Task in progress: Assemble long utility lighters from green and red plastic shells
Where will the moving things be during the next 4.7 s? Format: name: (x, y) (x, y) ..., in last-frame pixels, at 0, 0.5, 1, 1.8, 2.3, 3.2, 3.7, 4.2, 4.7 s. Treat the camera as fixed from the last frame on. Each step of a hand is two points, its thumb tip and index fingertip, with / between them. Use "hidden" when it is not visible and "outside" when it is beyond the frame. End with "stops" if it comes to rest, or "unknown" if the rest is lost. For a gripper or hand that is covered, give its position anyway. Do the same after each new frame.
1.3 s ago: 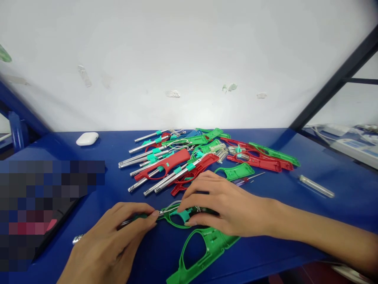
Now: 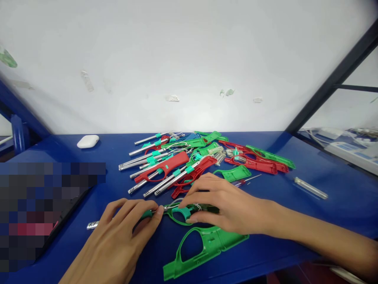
open green lighter with metal barrel: (172, 211) (172, 212) (174, 215) (179, 213) stops
left hand: (136, 229)/(167, 215) (147, 231)/(167, 216) (155, 227)/(174, 216) (169, 225)/(176, 214) (160, 220)/(176, 215) (160, 215)/(181, 210) (156, 218)/(181, 210) (158, 218)/(180, 212) (162, 218)/(176, 213)
right hand: (188, 226)/(179, 210) (186, 229)/(178, 212) (194, 222)/(185, 200) (204, 222)/(198, 207) (205, 225)/(197, 206) (201, 224)/(194, 204) stops

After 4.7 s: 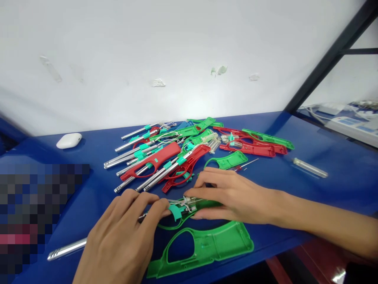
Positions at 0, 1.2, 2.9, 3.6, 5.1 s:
right hand: (194, 220)/(185, 198) (194, 219)/(180, 189) (192, 229)/(180, 199) (192, 229)/(180, 199) (193, 229)/(180, 196)

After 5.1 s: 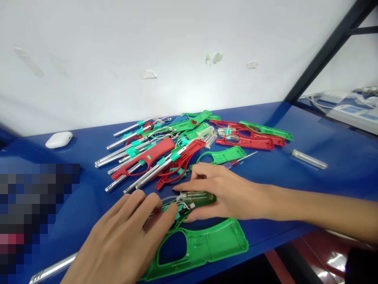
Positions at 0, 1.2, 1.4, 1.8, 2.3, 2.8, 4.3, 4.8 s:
empty green plastic shell half: (195, 247) (195, 247) (195, 247) (192, 256) (191, 260) stops
left hand: (151, 221)/(175, 210) (154, 235)/(176, 209) (157, 250)/(173, 209) (154, 239)/(175, 213) (147, 235)/(173, 210) (149, 229)/(173, 208) (145, 214)/(164, 204) (140, 215)/(163, 203)
right hand: (186, 227)/(174, 193) (187, 211)/(188, 205) (186, 211)/(191, 208) (195, 201)/(203, 217) (184, 206)/(196, 213) (185, 210)/(191, 220) (180, 216)/(197, 215) (181, 215)/(198, 215)

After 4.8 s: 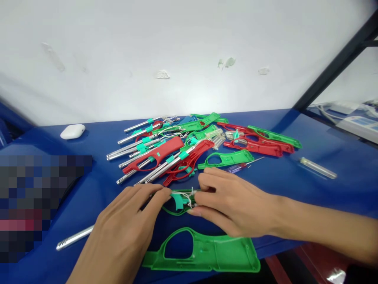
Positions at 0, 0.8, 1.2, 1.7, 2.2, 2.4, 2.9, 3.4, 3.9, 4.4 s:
left hand: (152, 208)/(172, 199) (140, 214)/(174, 198) (146, 216)/(177, 201) (148, 213)/(179, 201) stops
right hand: (191, 211)/(205, 214) (195, 208)/(209, 214) (197, 207)/(211, 212) (198, 210)/(214, 208) (201, 203)/(209, 207) (207, 207)/(205, 203) (205, 205)/(209, 208) (205, 201)/(205, 202) (204, 201)/(202, 201) (207, 192)/(204, 203)

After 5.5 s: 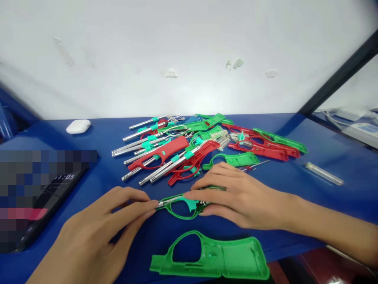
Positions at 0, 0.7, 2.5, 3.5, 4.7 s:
open green lighter with metal barrel: (176, 204) (176, 203) (179, 198) (181, 197) (186, 197)
left hand: (142, 207)/(157, 210) (149, 206)/(158, 209) (154, 216)/(168, 199) (172, 216)/(195, 208) (160, 222)/(197, 199)
right hand: (202, 214)/(185, 198) (201, 214)/(187, 197) (233, 199)/(215, 188) (220, 188)/(205, 183) (219, 191)/(204, 188)

